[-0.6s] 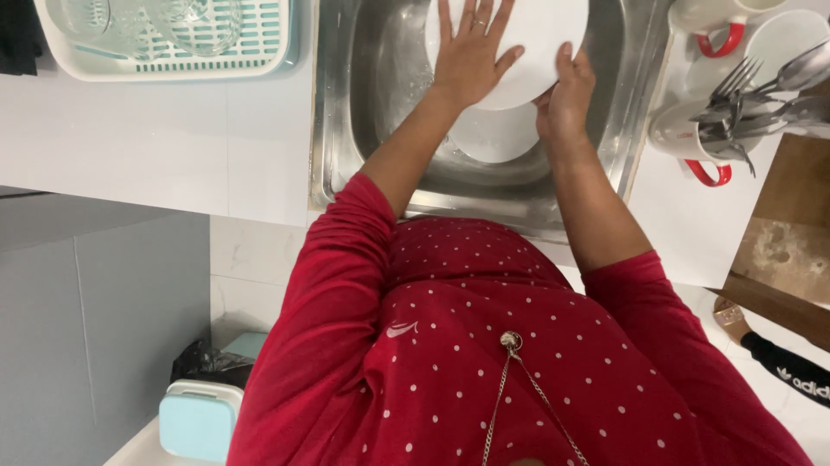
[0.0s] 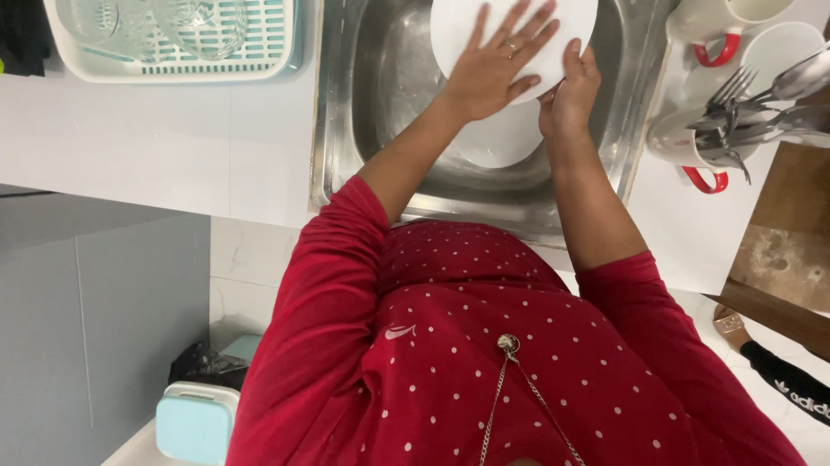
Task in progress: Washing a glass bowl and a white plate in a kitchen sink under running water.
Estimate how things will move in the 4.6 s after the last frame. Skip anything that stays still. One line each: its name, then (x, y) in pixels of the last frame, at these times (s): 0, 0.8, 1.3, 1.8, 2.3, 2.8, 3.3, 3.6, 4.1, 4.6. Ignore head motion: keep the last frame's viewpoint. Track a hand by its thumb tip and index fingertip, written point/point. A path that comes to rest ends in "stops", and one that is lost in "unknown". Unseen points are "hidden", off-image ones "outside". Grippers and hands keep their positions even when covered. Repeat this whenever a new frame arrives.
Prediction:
white round plate: (514, 31) (499, 37) (515, 37) (503, 25) (516, 33) (509, 33) (491, 27) (485, 30) (496, 40) (513, 50)
left hand: (542, 72)/(553, 20) (539, 58)/(531, 1) (455, 10)/(463, 10) (430, 17)/(436, 18) (435, 33)/(456, 42) (428, 37)/(439, 36) (417, 37)/(430, 33) (411, 38)/(425, 35) (424, 46)/(438, 43) (438, 48)/(453, 46)
right hand: (576, 42)/(560, 32) (559, 54)/(545, 52) (585, 16)/(576, 17) (451, 54)/outside (446, 48)/outside (447, 55)/(454, 1) (447, 63)/(454, 11) (491, 35)/outside (490, 57)/(508, 3) (476, 28)/outside

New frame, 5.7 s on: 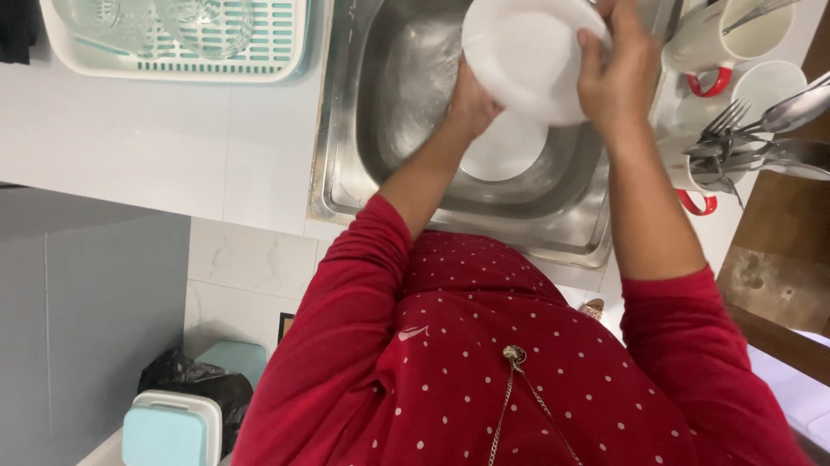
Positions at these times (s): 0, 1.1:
white round plate: (537, 54) (525, 41)
left hand: (465, 51)/(502, 54) (451, 16)/(458, 40)
right hand: (587, 32)/(591, 13) (492, 28)/outside

